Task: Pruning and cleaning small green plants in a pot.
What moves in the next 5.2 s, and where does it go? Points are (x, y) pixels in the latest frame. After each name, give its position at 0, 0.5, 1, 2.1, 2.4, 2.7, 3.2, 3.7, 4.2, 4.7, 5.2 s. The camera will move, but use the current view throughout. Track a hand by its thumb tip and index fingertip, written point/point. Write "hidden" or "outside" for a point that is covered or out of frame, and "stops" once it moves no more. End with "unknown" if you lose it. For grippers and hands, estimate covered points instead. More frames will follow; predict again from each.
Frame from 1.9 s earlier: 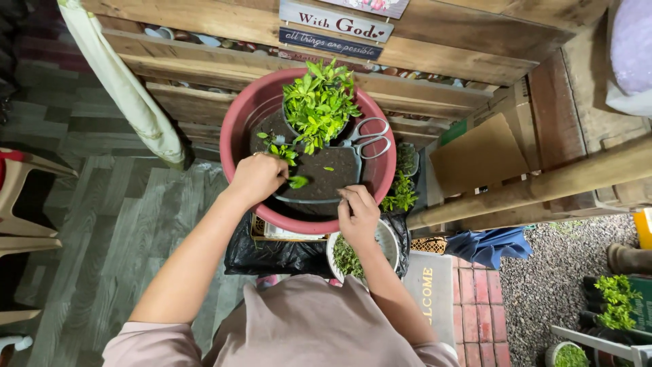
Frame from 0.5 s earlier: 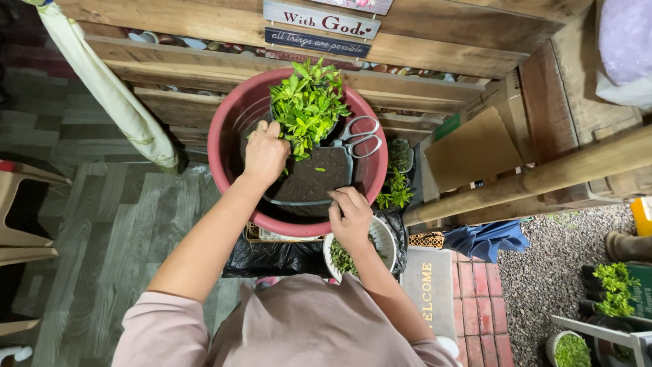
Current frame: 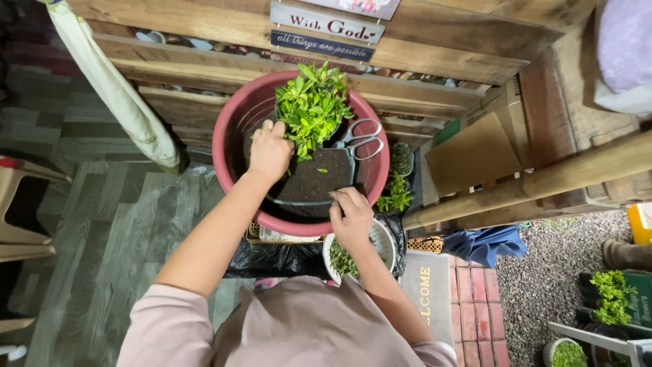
leafy green plant cutting: hidden hidden (316, 130) (315, 140) (318, 144) (311, 146) (303, 145) (296, 140) (301, 143) (301, 143) (299, 150)
left hand: (289, 153)/(287, 153) (274, 131)/(263, 133) (316, 123)/(309, 113) (304, 141)/(302, 142) (306, 145)/(296, 120) (303, 147)/(301, 139) (306, 146)/(300, 128) (292, 138)/(286, 125) (300, 141)/(294, 127) (299, 146)/(296, 130) (300, 144)/(300, 140)
right hand: (335, 202)/(332, 196) (302, 175)/(306, 169) (306, 171)/(309, 167) (323, 150)/(327, 144) (329, 150)/(328, 147) (325, 153)/(321, 152) (317, 156)/(319, 153) (340, 150)/(341, 148) (319, 152)/(320, 149) stops

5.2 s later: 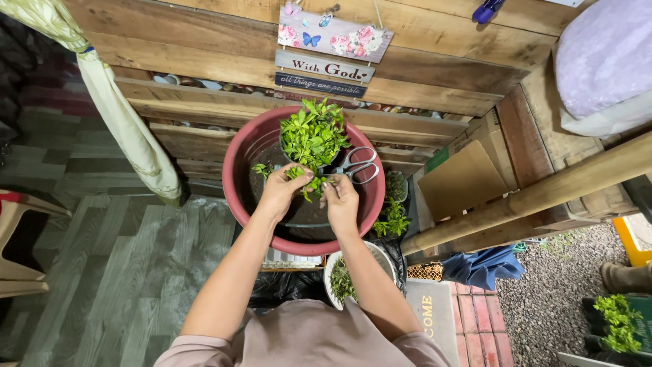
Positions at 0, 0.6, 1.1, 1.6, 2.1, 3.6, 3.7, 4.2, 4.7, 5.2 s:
left hand: (309, 176)/(309, 173) (310, 177)/(308, 173) (305, 174)/(301, 168) (311, 181)/(309, 178) (308, 177)/(306, 175) (313, 181)/(309, 182) (312, 180)/(309, 179) (307, 183)/(312, 166) (300, 194)/(298, 161) (297, 192)/(298, 165)
right hand: (325, 183)/(326, 180) (322, 184)/(323, 180) (336, 181)/(338, 176) (318, 185)/(321, 175) (326, 177)/(328, 173) (323, 179)/(323, 177) (326, 180)/(326, 177) (383, 257)/(382, 258) (367, 272)/(368, 270) (385, 242)/(386, 243)

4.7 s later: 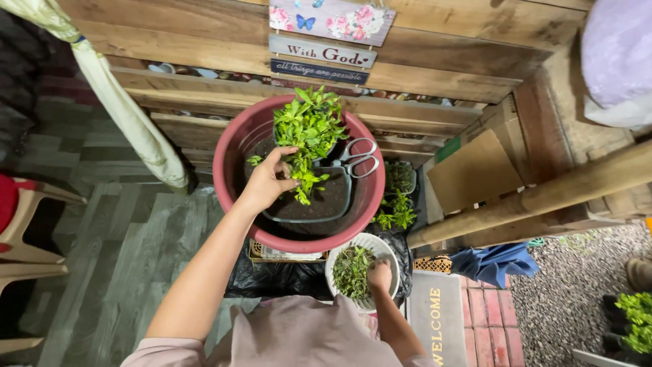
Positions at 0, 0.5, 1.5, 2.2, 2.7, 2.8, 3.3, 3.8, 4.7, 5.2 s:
leafy green plant cutting: (305, 178) (305, 177) (317, 172) (308, 180) (295, 183) (297, 180) (307, 174) (307, 172) (294, 184) (296, 183)
left hand: (300, 186)/(297, 152) (296, 183)/(298, 156) (315, 180)/(315, 183) (311, 181)/(313, 168) (298, 173)/(301, 162) (297, 174)/(300, 169) (294, 176)/(297, 176) (292, 182)/(296, 181) (285, 172)/(289, 165) (289, 181)/(287, 174)
right hand: (372, 266)/(373, 263) (391, 236)/(392, 237) (321, 198)/(320, 199) (320, 202)/(320, 202) (332, 194)/(331, 191) (331, 194)/(330, 191) (330, 194)/(328, 193) (330, 196)/(328, 194) (327, 197)/(324, 191) (317, 209)/(295, 199)

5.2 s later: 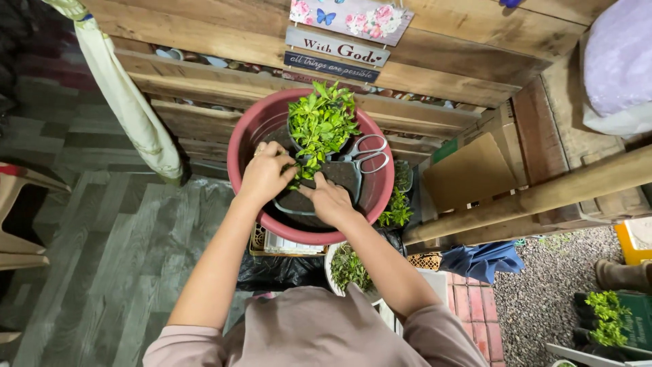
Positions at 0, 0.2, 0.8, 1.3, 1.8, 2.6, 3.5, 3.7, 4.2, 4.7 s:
leafy green plant cutting: (300, 173) (301, 174) (306, 171) (305, 180) (314, 180) stops
bright green plant cutting: hidden hidden hidden hidden hidden hidden hidden (316, 137) (299, 136) (312, 160)
left hand: (293, 171)/(291, 164) (297, 175)/(298, 168) (299, 177)/(302, 172) (298, 168)/(305, 162) (308, 181)/(304, 169) (297, 173)/(307, 170) (312, 133)/(312, 134) (317, 136)/(310, 133) (313, 141)/(315, 137) (313, 160)/(316, 154)
right hand: (319, 200)/(298, 190) (321, 205)/(301, 188) (324, 205)/(307, 182) (310, 210)/(292, 200) (323, 202)/(310, 189) (331, 193)/(321, 171) (335, 178)/(331, 174) (329, 184)/(334, 175) (327, 181)/(329, 177) (330, 175)/(326, 172)

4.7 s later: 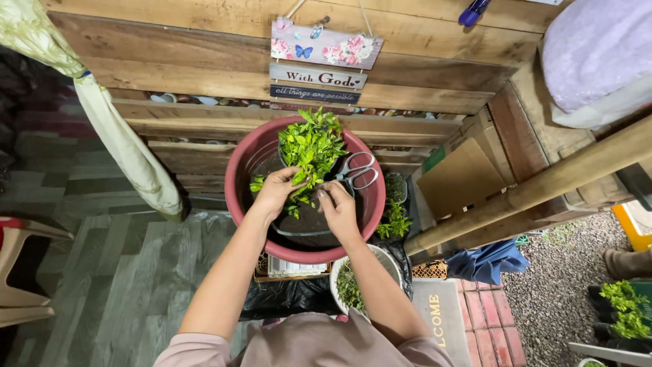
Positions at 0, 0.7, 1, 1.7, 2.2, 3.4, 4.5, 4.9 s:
bright green plant cutting: (303, 180) (306, 182) (301, 182) (307, 182) (299, 183) (304, 189) (306, 200) (305, 202)
left hand: (304, 180)/(306, 174) (303, 185)/(308, 177) (300, 179)/(304, 174) (317, 196)/(318, 196) (313, 193)/(309, 191) (289, 199)/(302, 194) (295, 202)/(305, 199) (297, 205)/(302, 205)

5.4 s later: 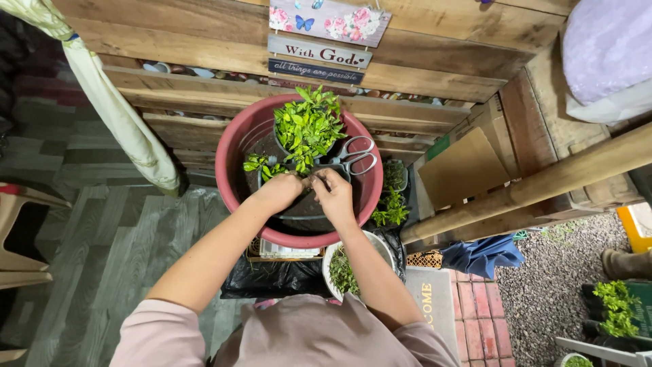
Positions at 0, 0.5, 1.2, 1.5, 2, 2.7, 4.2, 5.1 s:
bright green plant cutting: (305, 181) (300, 173) (305, 166) (305, 166) hidden hidden hidden hidden
short green plant cutting: hidden hidden hidden hidden (340, 117) (320, 157) (328, 159) (328, 156)
left hand: (298, 186)/(306, 182) (289, 164)/(293, 158) (292, 171)/(290, 162) (293, 152)/(295, 145) (339, 119)/(338, 118) (308, 157)/(303, 153) (324, 159)/(327, 156) (323, 157)/(324, 151)
right hand: (313, 179)/(312, 178) (326, 206)/(311, 196) (306, 204)/(310, 198) (305, 197)/(312, 189) (312, 196)/(317, 190) (334, 163)/(332, 163) (334, 161)/(335, 158) (337, 162)/(336, 156)

